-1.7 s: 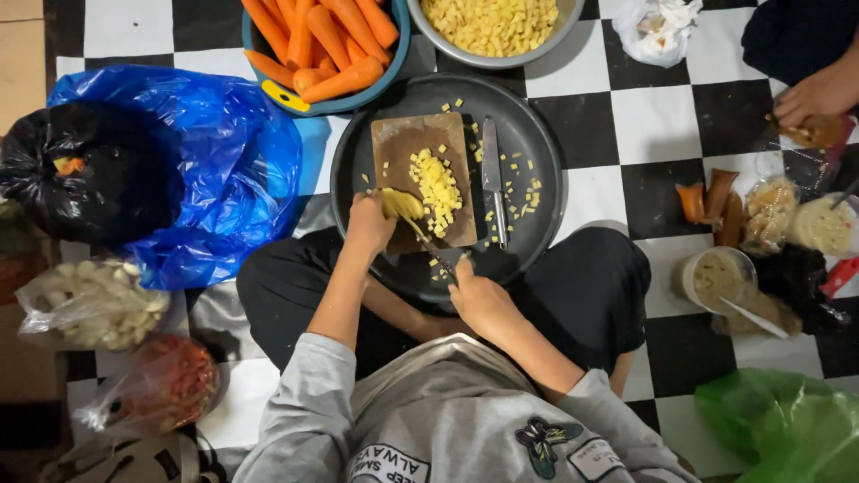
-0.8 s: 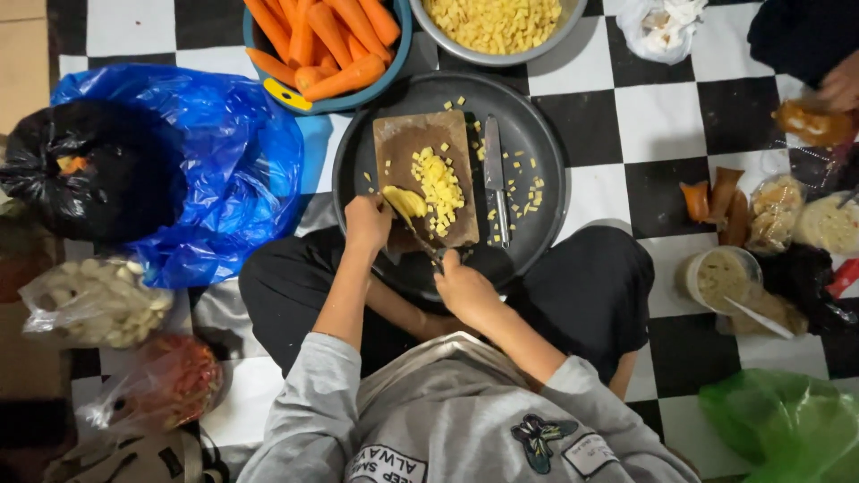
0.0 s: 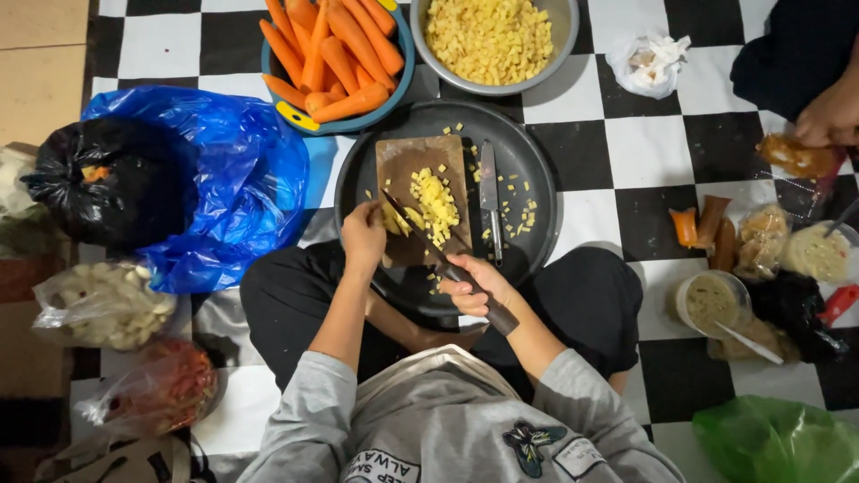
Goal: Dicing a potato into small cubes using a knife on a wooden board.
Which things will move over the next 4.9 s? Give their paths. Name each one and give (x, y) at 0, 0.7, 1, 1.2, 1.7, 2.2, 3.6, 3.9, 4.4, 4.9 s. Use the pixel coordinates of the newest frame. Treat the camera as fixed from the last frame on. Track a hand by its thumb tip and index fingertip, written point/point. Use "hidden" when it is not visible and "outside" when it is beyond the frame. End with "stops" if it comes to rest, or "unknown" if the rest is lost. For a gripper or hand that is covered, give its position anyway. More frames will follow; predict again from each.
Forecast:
dark-handled kitchen knife: (447, 264) (465, 247) (467, 247) (470, 245) (469, 243) (470, 246) (445, 238) (446, 238) (443, 239) (437, 241)
left hand: (376, 211)/(379, 205) (395, 216)/(381, 206) (392, 208)/(380, 206) (400, 210)/(372, 202) (424, 216)/(374, 187) (410, 235)/(407, 174) (407, 229)/(388, 203) stops
right hand: (453, 251)/(470, 284) (471, 232)/(479, 264) (473, 232)/(478, 265) (478, 232)/(480, 261) (478, 237)/(476, 251) (475, 241)/(472, 244) (456, 269)/(467, 261) (455, 272)/(468, 268) (454, 273)/(466, 262) (452, 274)/(464, 269)

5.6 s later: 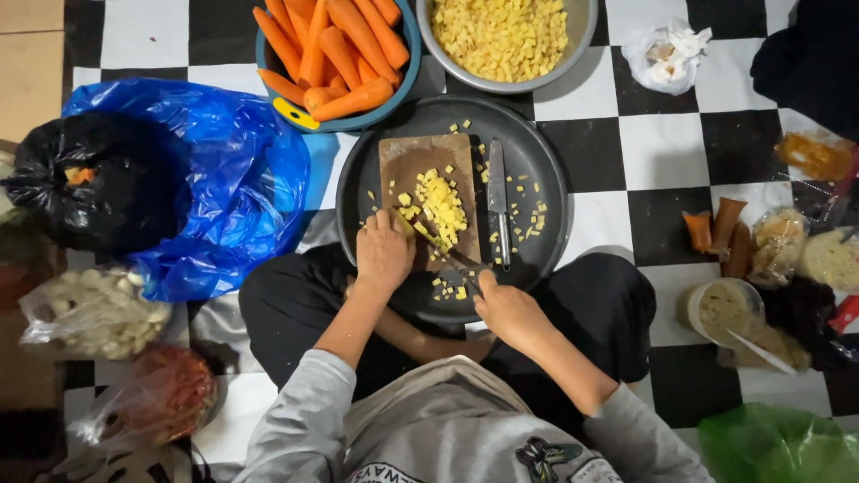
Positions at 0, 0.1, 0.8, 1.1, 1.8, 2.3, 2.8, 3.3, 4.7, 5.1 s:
dark-handled kitchen knife: (455, 260) (456, 261) (435, 256) (447, 268) (437, 264) (456, 273) (444, 270) (452, 272) (451, 269) (460, 259)
left hand: (414, 242)/(391, 216) (416, 242)/(390, 211) (404, 243)/(385, 215) (404, 237)/(385, 215) (397, 240)/(384, 223) (404, 241)/(385, 221) (403, 244)/(386, 222) (403, 243)/(385, 221) (395, 240)/(396, 232) (382, 228)/(380, 221)
right hand: (475, 300)/(487, 292) (473, 297)/(486, 292) (449, 281)/(457, 267) (471, 299)/(480, 290) (451, 295)/(462, 289) (476, 311)/(486, 303) (455, 300)/(464, 297) (468, 307)/(477, 298) (468, 309)/(479, 304) (463, 289)/(475, 287)

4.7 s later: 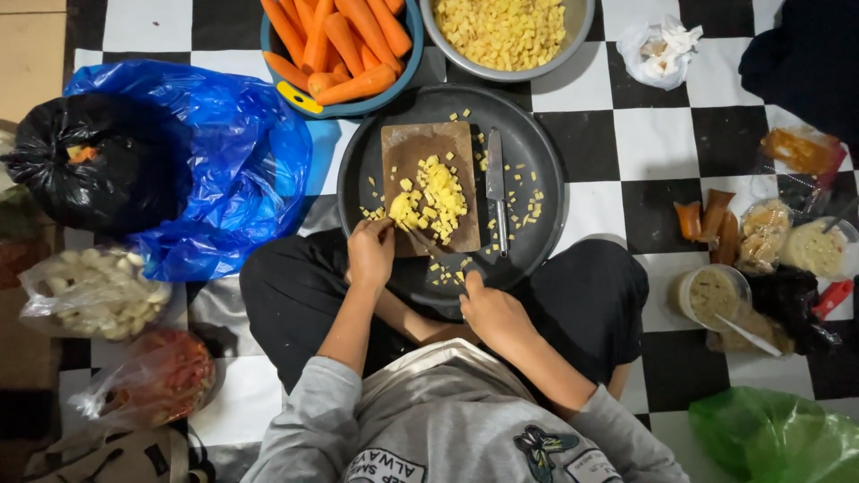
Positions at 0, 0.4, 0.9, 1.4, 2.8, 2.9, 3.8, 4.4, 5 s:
dark-handled kitchen knife: (448, 259) (457, 249) (494, 221) (508, 224) outside outside outside (519, 18) (539, 43)
wooden cutting board: (429, 188) (427, 184) (432, 172) (444, 194) outside outside outside outside outside
pile of diced potato: (438, 196) (438, 196) (435, 182) (449, 201) outside outside outside stops
left hand: (393, 231)/(394, 223) (380, 218)/(378, 211) (396, 208)/(392, 203) (400, 163)/(403, 176) outside outside outside outside outside
right hand: (465, 299)/(476, 294) (461, 279)/(472, 277) (475, 242)/(483, 237) (490, 249)/(498, 245) outside outside outside (523, 13)/(520, 14) (541, 39)/(544, 39)

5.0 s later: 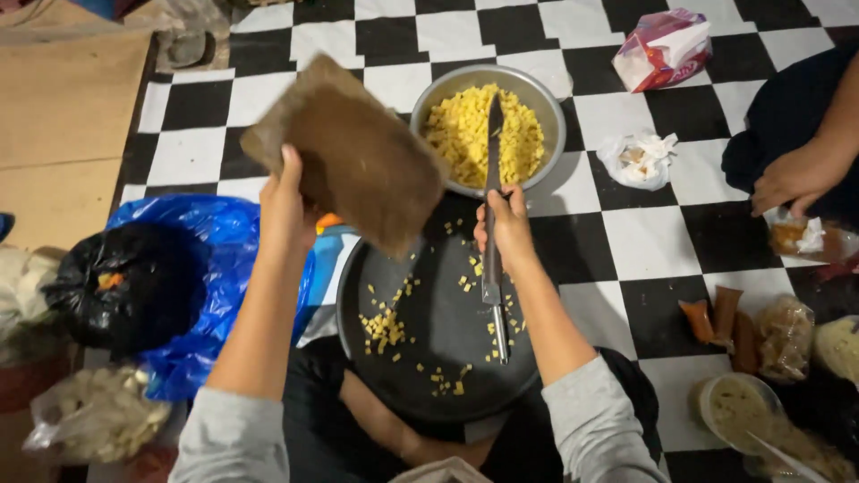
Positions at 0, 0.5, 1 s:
dark-handled kitchen knife: (493, 195) (455, 238) (417, 310)
wooden cutting board: (346, 154) (419, 324) (397, 300)
left hand: (294, 135)/(295, 145) (374, 294)/(374, 301) (381, 295)/(379, 291)
right hand: (493, 192)/(496, 191) (456, 248)/(461, 241) (433, 337)/(437, 311)

